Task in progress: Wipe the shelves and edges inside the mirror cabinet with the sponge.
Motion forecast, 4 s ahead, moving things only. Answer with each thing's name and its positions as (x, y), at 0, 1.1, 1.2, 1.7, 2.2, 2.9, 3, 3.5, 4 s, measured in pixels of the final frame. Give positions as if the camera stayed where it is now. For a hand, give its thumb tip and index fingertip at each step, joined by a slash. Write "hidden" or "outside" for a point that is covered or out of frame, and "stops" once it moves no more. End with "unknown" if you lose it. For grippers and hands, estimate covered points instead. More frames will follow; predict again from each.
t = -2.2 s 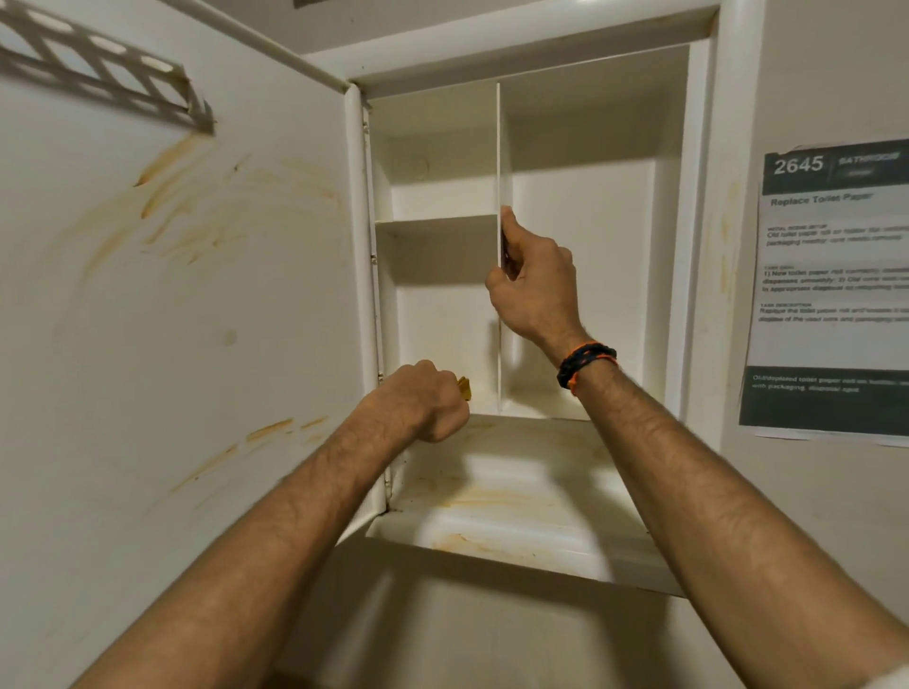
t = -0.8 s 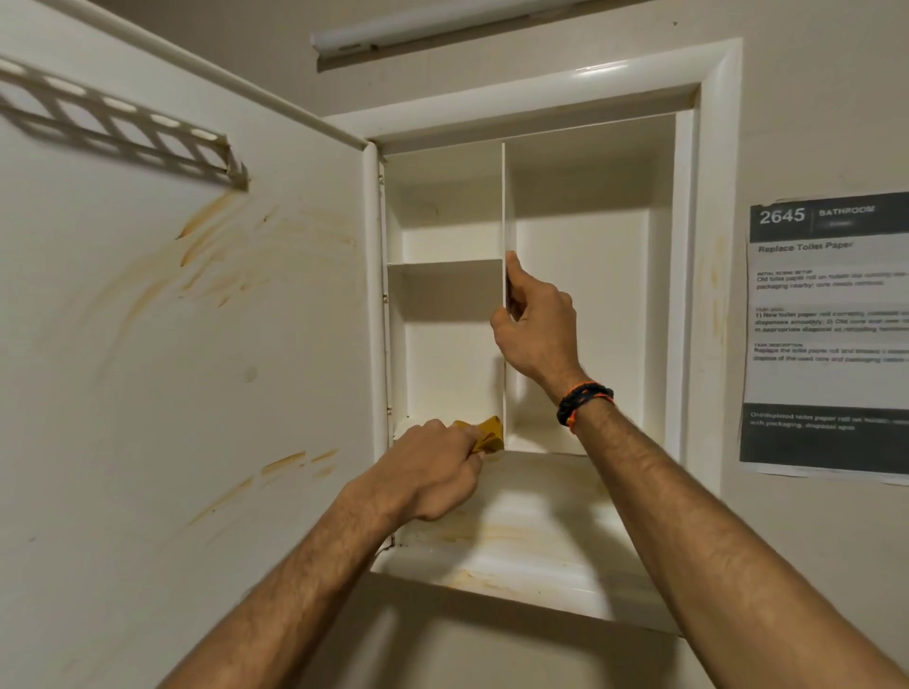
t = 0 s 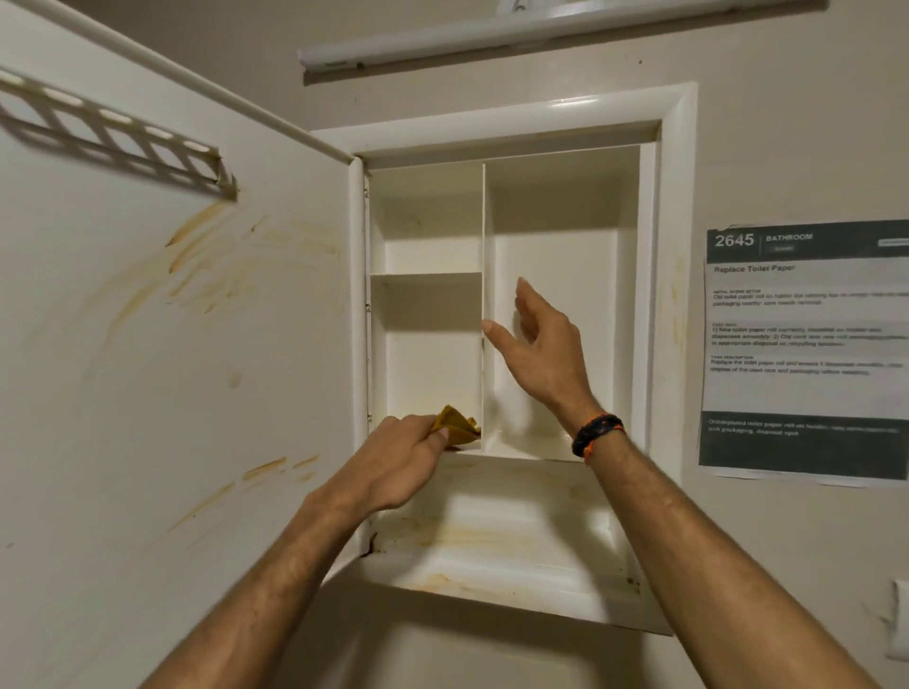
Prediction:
yellow folded sponge cloth: (454, 426) (523, 323) (530, 280) (473, 210) (476, 289) (484, 406) (486, 428) (505, 350) (402, 268)
left hand: (445, 423)/(449, 455) (464, 298)/(454, 285) (441, 301)/(444, 257) (423, 326)/(433, 251) (419, 335)/(431, 253) (412, 343)/(432, 256) (411, 344)/(433, 257) (366, 340)/(373, 256) (367, 344)/(359, 266)
right hand: (483, 324)/(521, 280) (518, 313)/(519, 295) (530, 283)/(539, 243) (499, 236)/(466, 177) (516, 324)/(469, 262) (527, 468)/(480, 393) (523, 502)/(479, 423) (520, 382)/(496, 312) (402, 288)/(374, 253)

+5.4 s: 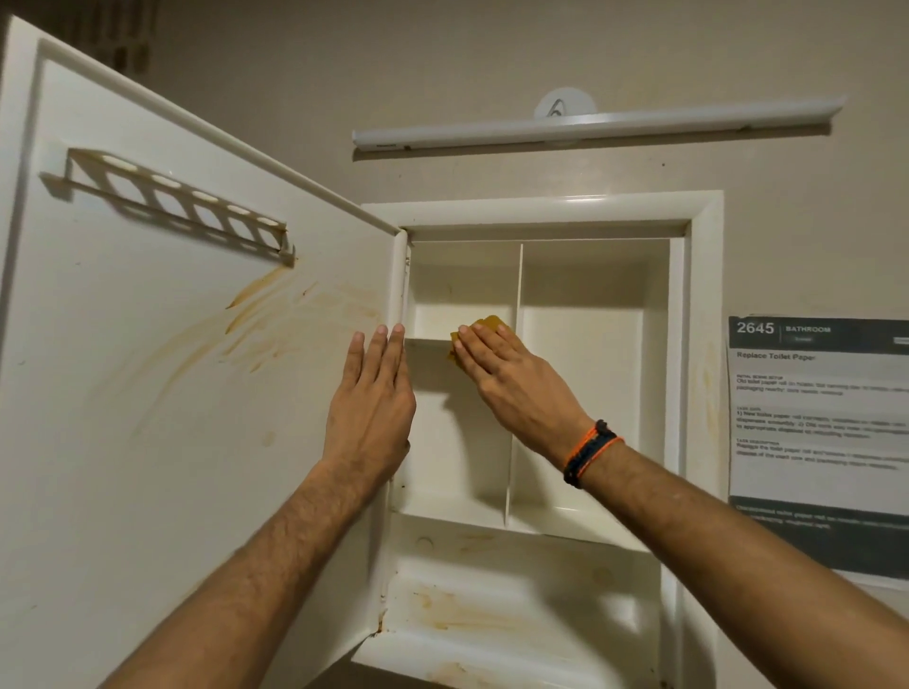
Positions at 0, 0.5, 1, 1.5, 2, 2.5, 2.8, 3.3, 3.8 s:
yellow folded sponge cloth: (480, 335) (535, 376) (576, 638) (572, 633) (566, 638) (542, 638) (522, 616) (482, 608) (447, 602)
left hand: (386, 412)/(397, 333) (472, 424)/(464, 363) (475, 616)/(482, 573) (470, 604)/(481, 562) (458, 511)/(459, 506) (460, 510)/(466, 503) (461, 511)/(466, 507) (459, 510)/(447, 519) (460, 512)/(458, 516)
right hand: (490, 367)/(455, 328) (578, 416)/(532, 343) outside/(567, 598) (596, 644)/(593, 649) (589, 655)/(569, 645) (559, 655)/(544, 628) (532, 632)/(526, 622) (497, 621)/(494, 618) (464, 616)/(460, 616)

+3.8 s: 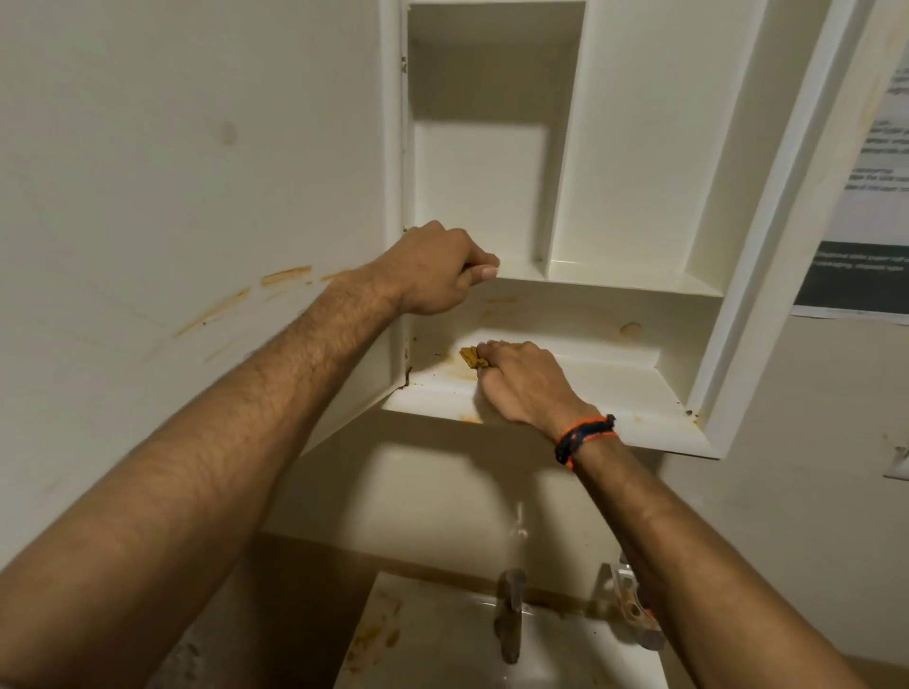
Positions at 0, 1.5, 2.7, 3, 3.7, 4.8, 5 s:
yellow folded sponge cloth: (474, 357) (436, 364) (499, 377) (565, 372) (673, 321) (570, 323) (618, 317)
left hand: (491, 265)/(485, 274) (492, 265)/(492, 275) (490, 262)/(495, 259) (490, 260)/(495, 258) (490, 258)/(491, 270) (491, 258)/(495, 257) (491, 259)/(496, 256)
right hand: (493, 367)/(487, 368) (438, 379)/(424, 377) (513, 392)/(499, 371) (581, 379)/(554, 356) (670, 343)/(663, 313) (553, 346)/(550, 317) (611, 346)/(605, 329)

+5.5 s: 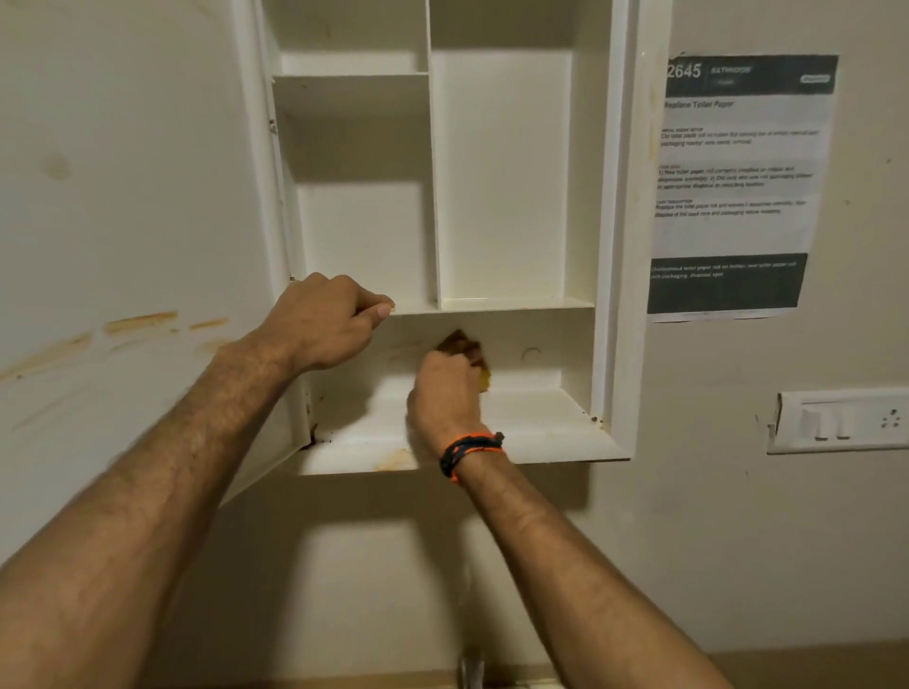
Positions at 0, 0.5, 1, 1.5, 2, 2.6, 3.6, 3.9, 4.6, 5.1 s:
yellow folded sponge cloth: (464, 355) (535, 352) (462, 332) (395, 374) (418, 333) (365, 405) (428, 411) (407, 403) (364, 438) (404, 440)
right hand: (436, 384)/(434, 378) (542, 369)/(526, 364) (452, 370)/(441, 342) (394, 392)/(391, 381) (446, 353)/(401, 315) (392, 399)/(357, 404) (450, 419)/(407, 409) (432, 419)/(388, 406) (381, 510)/(343, 429) (421, 487)/(387, 423)

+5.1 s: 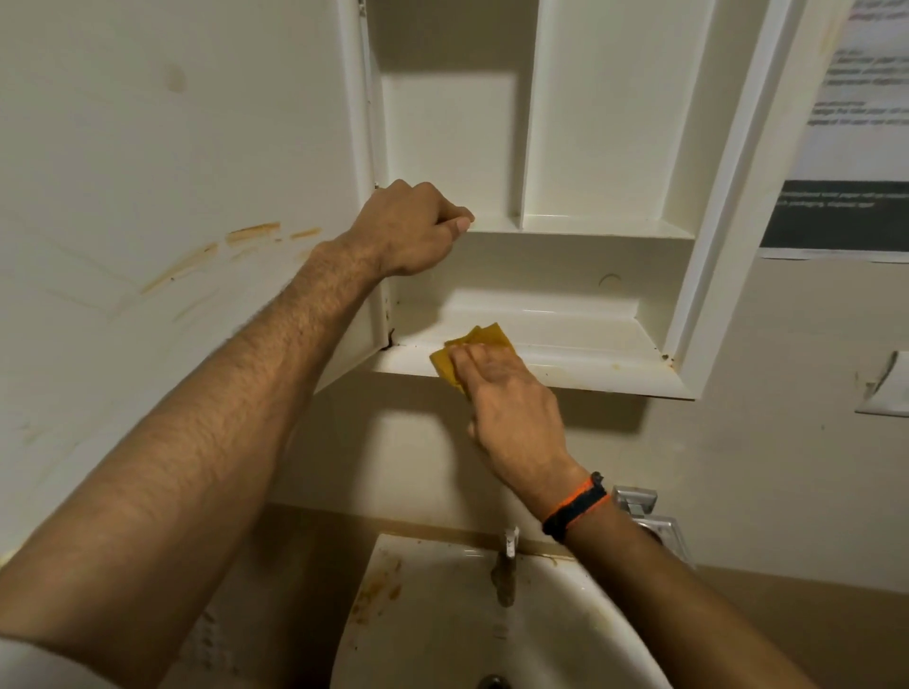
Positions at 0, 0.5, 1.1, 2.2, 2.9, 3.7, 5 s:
yellow folded sponge cloth: (472, 354) (491, 355) (612, 368) (617, 365) (595, 363) (588, 366) (451, 352)
left hand: (462, 212)/(468, 211) (463, 211)/(467, 208) (465, 218)/(469, 213) (456, 323)/(463, 322) (432, 396)/(454, 387) (413, 405)/(456, 389) (332, 402)/(408, 383)
right hand: (483, 397)/(457, 336) (480, 405)/(471, 338) (635, 426)/(598, 350) (649, 432)/(601, 364) (634, 401)/(575, 368) (630, 406)/(570, 377) (482, 389)/(437, 369)

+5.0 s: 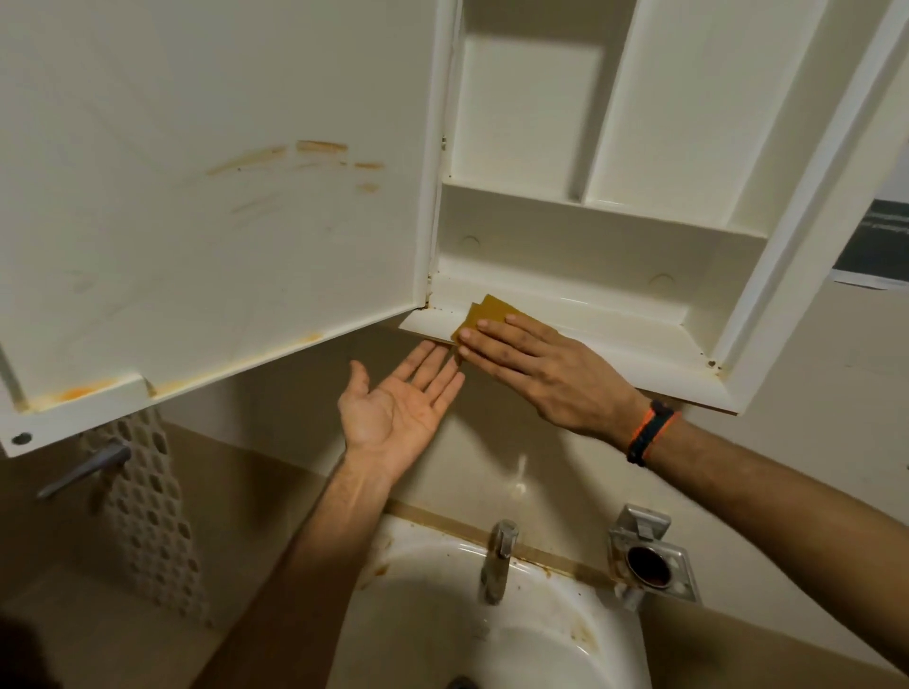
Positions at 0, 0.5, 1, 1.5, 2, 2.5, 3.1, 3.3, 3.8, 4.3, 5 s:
yellow folded sponge cloth: (489, 322) (507, 329) (453, 334) (426, 325) (418, 327) (458, 324) (649, 372) (709, 386) (718, 375) (713, 381) (707, 380)
left hand: (360, 355)/(437, 350) (334, 348)/(404, 341) (315, 345)/(384, 333) (318, 350)/(385, 327) (318, 356)/(386, 336) (344, 355)/(415, 340) (493, 372)/(547, 376) (532, 378)/(573, 385) (556, 377)/(595, 386) (550, 367)/(591, 386) (554, 359)/(596, 390)
right hand: (514, 364)/(471, 337) (526, 365)/(486, 340) (465, 372)/(432, 339) (398, 374)/(386, 322) (379, 373)/(375, 322) (464, 381)/(434, 335) (671, 423)/(621, 379) (736, 438)/(674, 393) (709, 416)/(706, 350) (680, 378)/(699, 345) (680, 387)/(692, 364)

